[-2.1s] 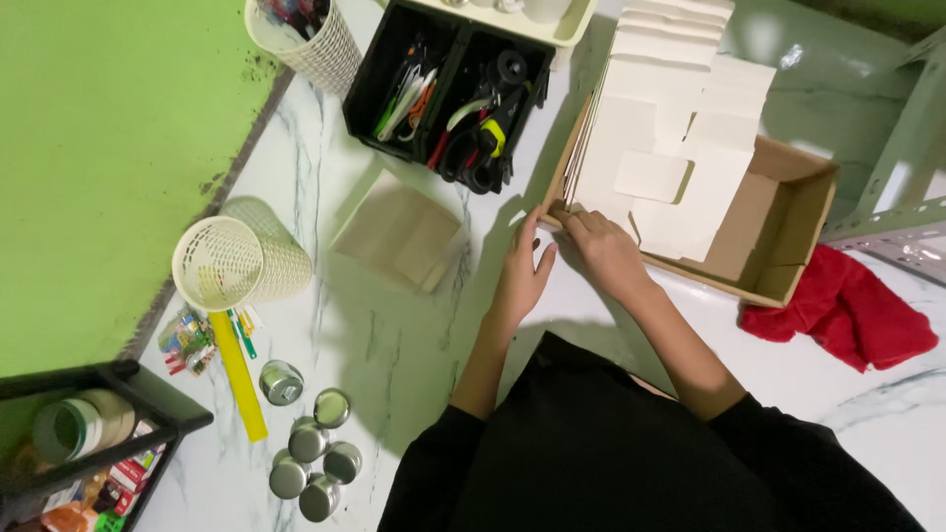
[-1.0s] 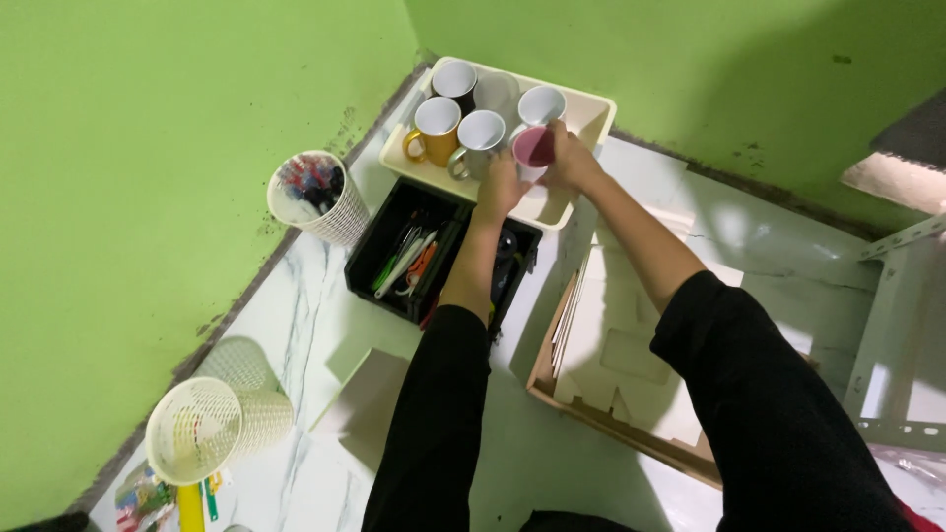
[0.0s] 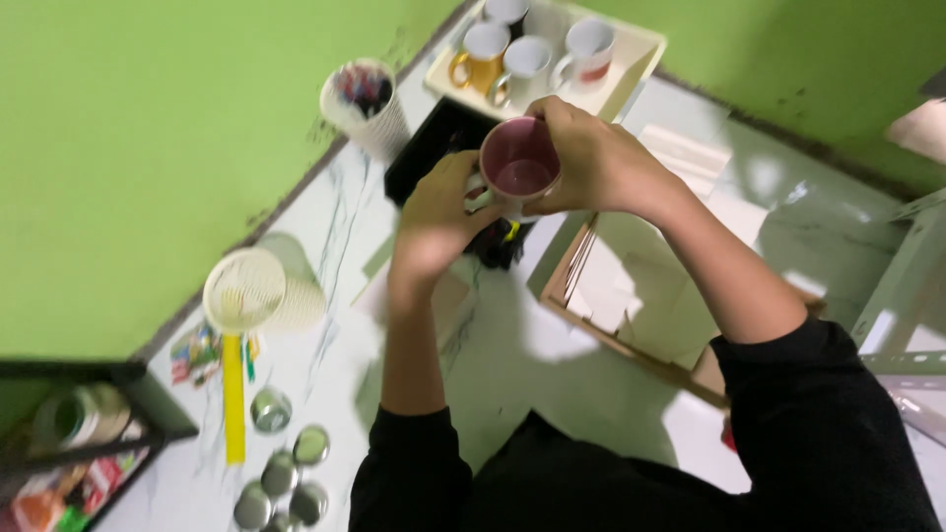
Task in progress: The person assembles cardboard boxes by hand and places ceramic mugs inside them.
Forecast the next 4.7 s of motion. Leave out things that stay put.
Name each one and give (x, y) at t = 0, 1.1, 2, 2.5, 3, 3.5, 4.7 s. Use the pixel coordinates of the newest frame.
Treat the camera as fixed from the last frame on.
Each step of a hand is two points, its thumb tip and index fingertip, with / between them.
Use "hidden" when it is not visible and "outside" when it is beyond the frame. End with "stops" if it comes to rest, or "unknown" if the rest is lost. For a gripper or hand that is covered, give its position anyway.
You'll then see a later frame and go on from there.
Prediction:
white mug with pink interior: (519, 163) (394, 278) (419, 281) (430, 299) (431, 300) (429, 293) (455, 331)
small white cardboard mug box: (429, 303) (385, 295) (403, 292) (411, 289) (417, 293) (416, 294) (461, 322)
left hand: (507, 208)/(489, 161) (385, 327)/(358, 290) (440, 337)/(388, 298) (446, 343)/(386, 299) (456, 354)/(392, 306) (454, 347)/(388, 305) (453, 318)/(424, 298)
right hand: (517, 218)/(534, 120) (411, 307)/(403, 239) (412, 290)/(460, 258) (428, 315)/(462, 276) (428, 320)/(458, 280) (419, 312)/(462, 265) (485, 335)/(510, 294)

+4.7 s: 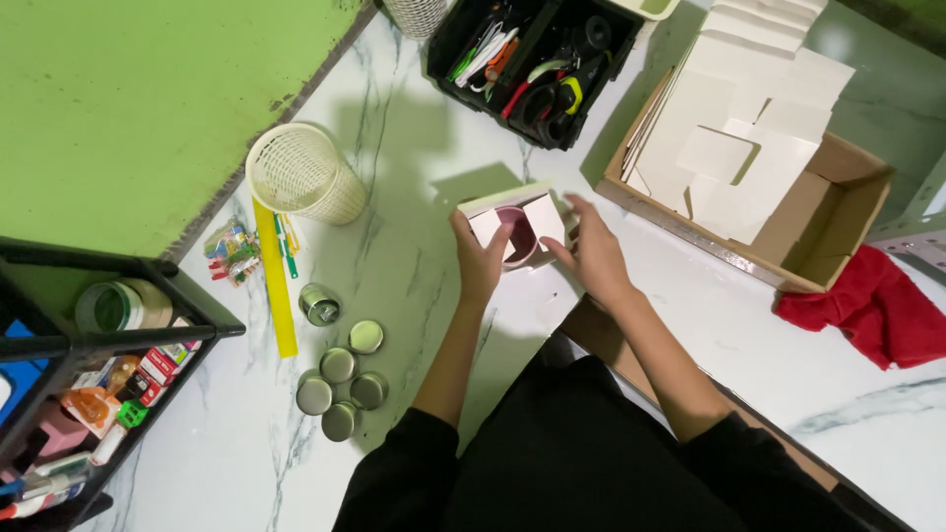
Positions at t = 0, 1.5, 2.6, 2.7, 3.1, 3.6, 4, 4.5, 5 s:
small white cardboard mug box: (514, 229) (520, 224) (511, 232) (509, 237) (504, 262) (471, 365) outside outside outside
left hand: (506, 225)/(472, 204) (512, 260)/(500, 220) (498, 259)/(494, 222) (514, 267)/(491, 228) (518, 293)/(481, 260) (487, 401)/(442, 376) outside outside outside
right hand: (542, 242)/(571, 196) (546, 248)/(537, 214) (545, 258)/(533, 218) (544, 263)/(530, 224) (530, 290)/(522, 239) (498, 385)/(475, 310) outside/(375, 481) outside outside

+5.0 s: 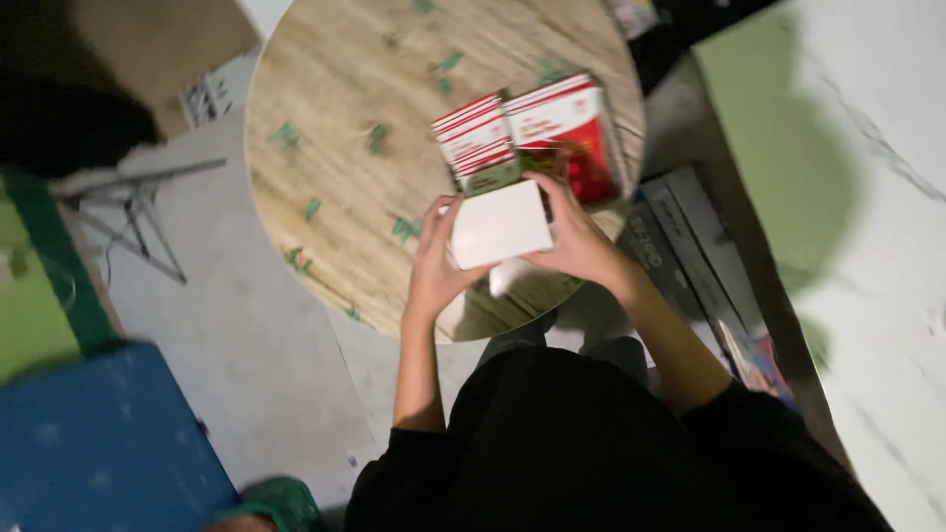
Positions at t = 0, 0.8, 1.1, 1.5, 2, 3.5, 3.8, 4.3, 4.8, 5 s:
small white cardboard mug box: (501, 225) (381, 189) (382, 180) (390, 195) (390, 195) hidden hidden hidden hidden hidden
left hand: (496, 263)/(460, 197) (379, 219)/(347, 174) (386, 213)/(347, 170) (462, 225)/(443, 179) (684, 314)/(730, 266) outside outside outside outside outside
right hand: (518, 253)/(531, 172) (401, 201)/(378, 154) (410, 205)/(384, 152) (470, 215)/(467, 156) (699, 312)/(778, 268) outside outside outside outside outside

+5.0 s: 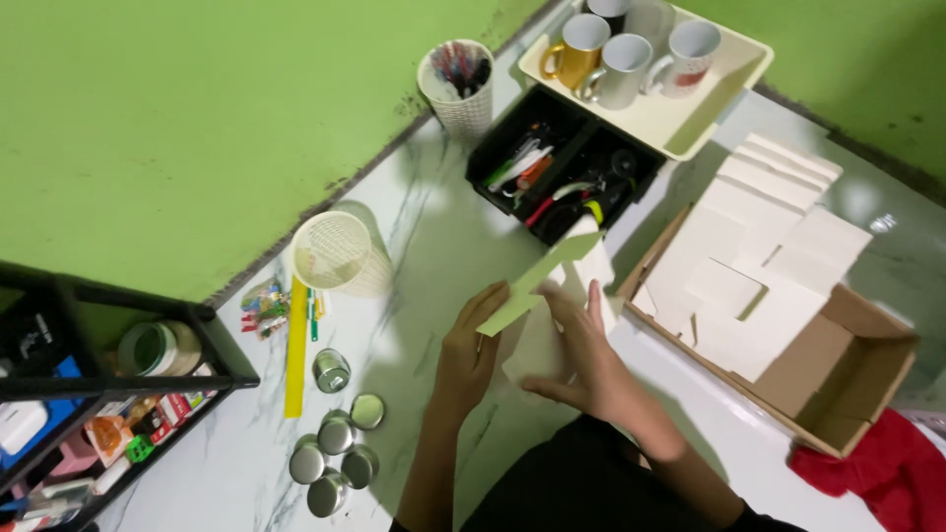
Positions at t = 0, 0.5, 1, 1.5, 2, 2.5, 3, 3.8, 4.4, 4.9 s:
white foldable cardboard mug box: (550, 303) (519, 357) (539, 355) (543, 345) (521, 335) (518, 336) (514, 343) (531, 327) (521, 331) (519, 335)
left hand: (495, 324)/(506, 287) (492, 323)/(479, 306) (525, 346)/(516, 301) (533, 327)/(550, 301) (515, 313)/(497, 274) (512, 315)/(503, 287) (505, 323)/(497, 296) (550, 370)/(532, 310) (537, 347)/(526, 298) (536, 356)/(522, 298)
right hand: (523, 387)/(541, 295) (552, 366)/(537, 295) (592, 310)/(543, 295) (575, 314)/(543, 300) (551, 348)/(529, 300) (550, 364)/(546, 284) (529, 379)/(535, 282) (561, 302)/(544, 283) (539, 324)/(530, 285) (517, 324)/(523, 300)

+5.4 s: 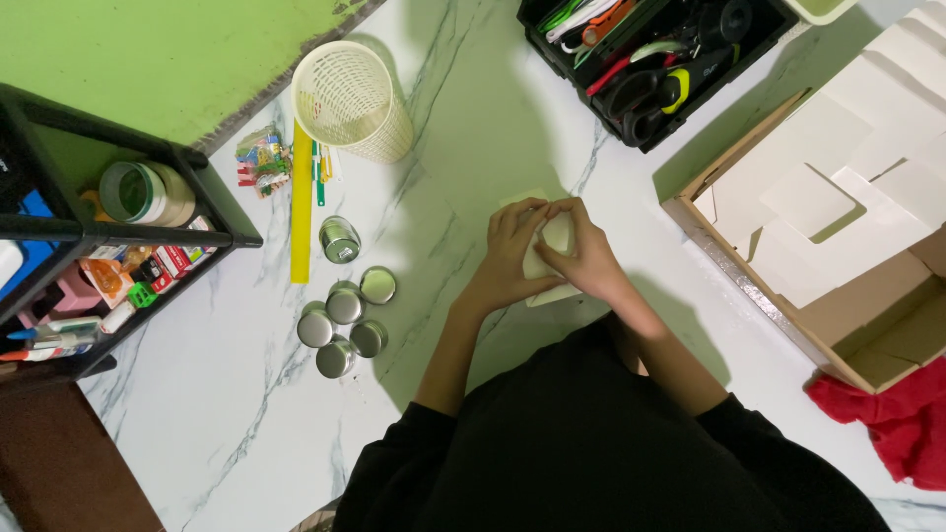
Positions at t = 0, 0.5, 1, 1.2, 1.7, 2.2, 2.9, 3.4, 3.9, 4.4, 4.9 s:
white foldable cardboard mug box: (542, 254) (544, 250) (544, 248) (545, 247) (545, 240) (580, 173) (538, 155) (566, 145) (564, 148) (545, 123) (545, 123)
left hand: (565, 283)/(551, 210) (563, 282)/(551, 205) (557, 275)/(550, 204) (550, 272)/(552, 206) (533, 236)/(521, 193) (537, 232)/(514, 185) (530, 210)/(483, 153) (543, 187)/(516, 158) (495, 208)/(483, 149) outside outside
right hand: (539, 245)/(553, 212) (538, 245)/(568, 207) (552, 263)/(566, 182) (548, 260)/(562, 188) (548, 229)/(556, 180) (551, 251)/(529, 209) (575, 204)/(576, 159) (579, 190)/(592, 137) (605, 174)/(606, 143) outside outside

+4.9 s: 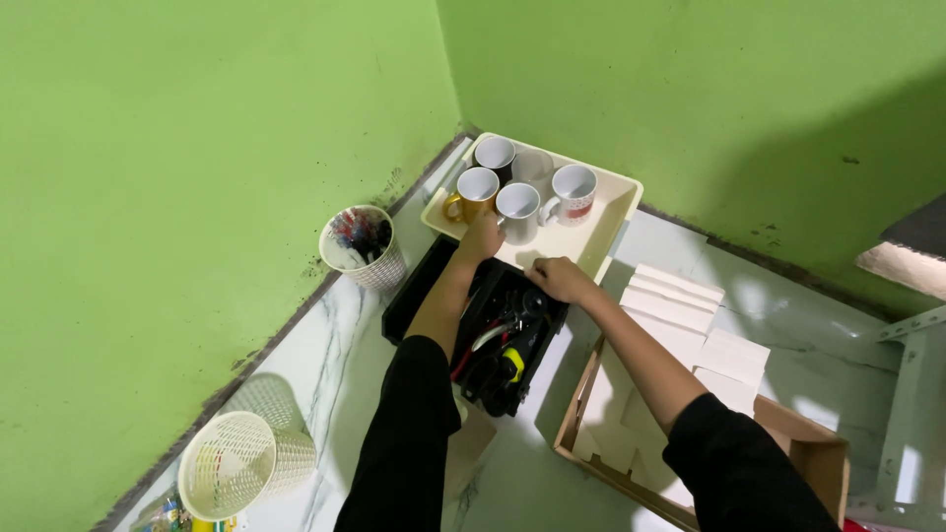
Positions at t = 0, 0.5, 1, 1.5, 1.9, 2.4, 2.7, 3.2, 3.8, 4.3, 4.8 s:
white foldable cardboard mug box: (467, 451) (467, 451) (467, 451) (467, 451) (467, 451) (428, 458) (427, 453) (421, 444) (422, 448) (431, 452) (444, 446)
silver mug with white interior: (517, 213) (518, 225) (475, 400) (461, 477) (448, 468) (458, 491) (443, 457) (423, 463) (436, 452) (443, 465) (449, 460)
left hand: (503, 229)/(498, 227) (493, 239)/(486, 236) (436, 350)/(443, 332) (414, 453)/(410, 445) (444, 486)/(402, 444) (397, 460)/(399, 449) (398, 456)/(397, 465) (393, 457)/(396, 471) (393, 463)/(395, 476) (399, 467)/(398, 467) (421, 461)/(404, 448)
right hand: (526, 272)/(536, 275) (530, 268)/(556, 223) (509, 405)/(466, 301) (485, 476)/(469, 393) (461, 465)/(466, 392) (472, 488)/(467, 418) (441, 467)/(460, 385) (429, 484)/(435, 408) (428, 480)/(455, 410) (441, 455)/(442, 418) (482, 414)/(480, 405)

